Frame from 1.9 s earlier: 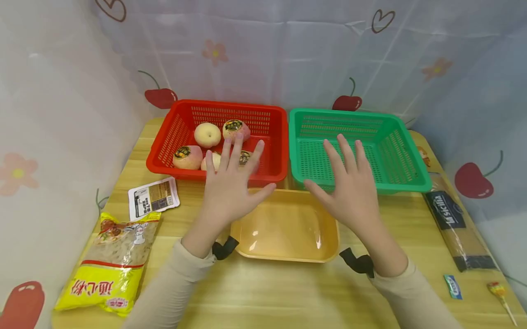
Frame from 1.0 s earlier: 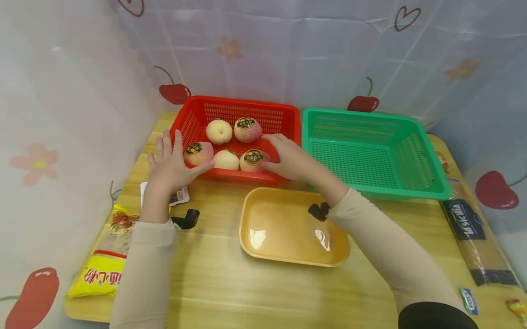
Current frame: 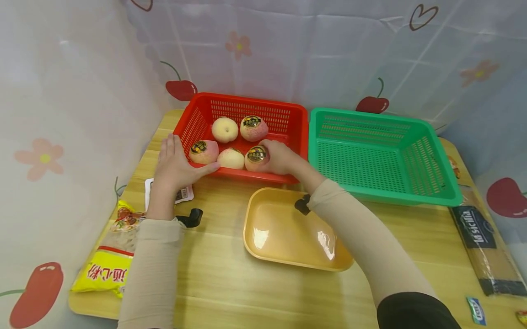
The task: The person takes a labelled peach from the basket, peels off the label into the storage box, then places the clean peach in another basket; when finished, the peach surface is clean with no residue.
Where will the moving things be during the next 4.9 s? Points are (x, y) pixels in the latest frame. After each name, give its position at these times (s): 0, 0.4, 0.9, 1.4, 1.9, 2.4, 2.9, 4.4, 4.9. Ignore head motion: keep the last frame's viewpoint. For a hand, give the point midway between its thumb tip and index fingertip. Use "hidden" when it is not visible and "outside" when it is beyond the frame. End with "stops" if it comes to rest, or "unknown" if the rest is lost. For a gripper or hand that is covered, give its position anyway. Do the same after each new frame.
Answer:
pink peach: (258, 159) (263, 148) (283, 149) (307, 165) (318, 177) (321, 183) (324, 184) (325, 190) (326, 191)
round black and gold label: (257, 154) (261, 141) (282, 142) (306, 158) (316, 171) (319, 179) (320, 180) (320, 190) (321, 193)
right hand: (257, 158) (260, 145) (279, 146) (302, 161) (312, 173) (312, 179) (313, 181) (315, 186) (317, 187)

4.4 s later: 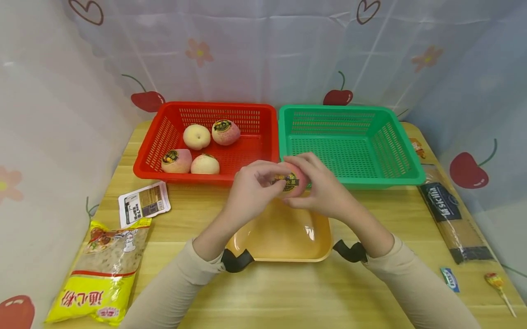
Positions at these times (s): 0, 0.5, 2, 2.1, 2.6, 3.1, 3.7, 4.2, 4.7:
pink peach: (290, 180) (292, 180) (313, 182) (314, 182) (327, 175) (350, 155) (360, 140) stops
round black and gold label: (287, 182) (289, 184) (271, 232) stops
left hand: (291, 177) (291, 179) (275, 232) (275, 232) (278, 205) (286, 160) (295, 160) unknown
right hand: (285, 179) (287, 180) (310, 181) (310, 181) (325, 175) (348, 153) (361, 136) stops

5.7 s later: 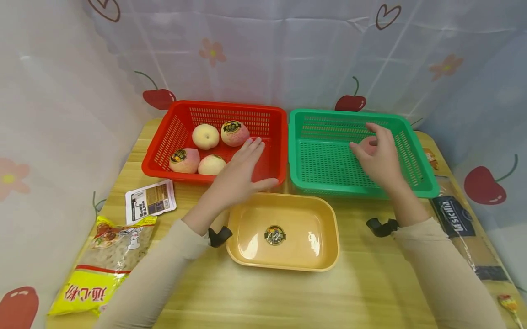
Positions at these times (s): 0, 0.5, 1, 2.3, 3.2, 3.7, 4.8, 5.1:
cream peach with red blush: (212, 166) (212, 166) (212, 166) (209, 166) (218, 159) (233, 147) (278, 156) (282, 161)
round black and gold label: hidden hidden hidden (218, 158) (220, 149) (232, 139) (279, 154) (283, 160)
left hand: (272, 161) (193, 152) (171, 152) unknown
right hand: (361, 132) (291, 139) (236, 152) (211, 162) (215, 156) (228, 149) (273, 155) (277, 160)

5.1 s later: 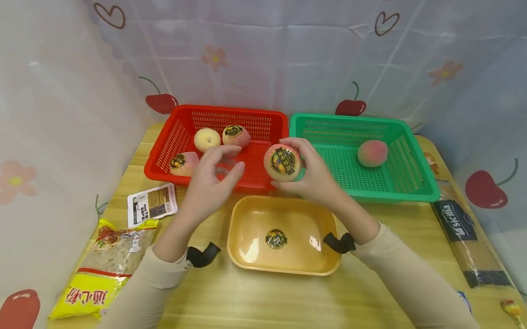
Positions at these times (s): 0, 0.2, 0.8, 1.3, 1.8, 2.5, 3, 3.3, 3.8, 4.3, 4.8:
cream peach with red blush: (282, 163) (284, 165) (283, 169) (285, 169) (289, 171) (317, 171) (323, 174) (328, 173) (347, 168) (373, 166) (383, 177)
round black and gold label: (283, 162) (283, 165) (281, 169) (284, 172) (285, 171) (275, 236) (271, 245) stops
left hand: (244, 158) (272, 166) (285, 170) (284, 172) (284, 171) (280, 235) (277, 245) (281, 234) (294, 180) (305, 174) unknown
right hand: (277, 162) (278, 165) (275, 169) (276, 171) (281, 172) (312, 171) (317, 173) (323, 172) (342, 167) (367, 163) (380, 176)

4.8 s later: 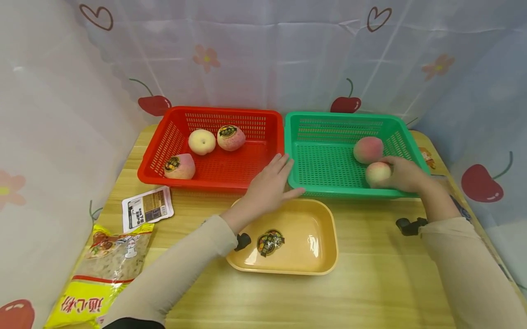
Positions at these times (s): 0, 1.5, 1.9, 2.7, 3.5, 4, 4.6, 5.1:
pink and cream peach: (179, 167) (179, 167) (179, 167) (179, 167) (176, 168) (179, 169) (187, 169) (197, 166)
round black and gold label: (172, 164) (172, 164) (172, 164) (172, 164) (170, 164) (174, 166) (183, 166) (193, 162)
right hand: (376, 173) (355, 153) (294, 155) (202, 158) (186, 163) (184, 163) (191, 166) (197, 163)

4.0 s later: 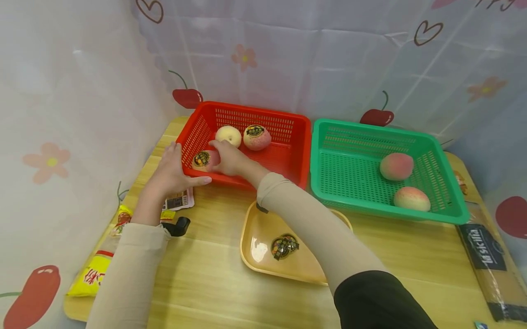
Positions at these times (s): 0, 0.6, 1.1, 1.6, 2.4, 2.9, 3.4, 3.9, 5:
pink and cream peach: (206, 162) (213, 163) (224, 161) (241, 151) (288, 165) (293, 170) (298, 172) (309, 172) (336, 181)
round black and gold label: (202, 158) (210, 159) (220, 157) (235, 145) (281, 164) (286, 170) (290, 175) (295, 180) (282, 246)
left hand: (199, 158) (199, 158) (199, 159) (199, 159) (277, 163) (288, 171) (290, 173) (294, 179) (281, 244)
right hand: (211, 157) (216, 160) (223, 159) (238, 148) (282, 163) (287, 169) (292, 172) (303, 172) (332, 180)

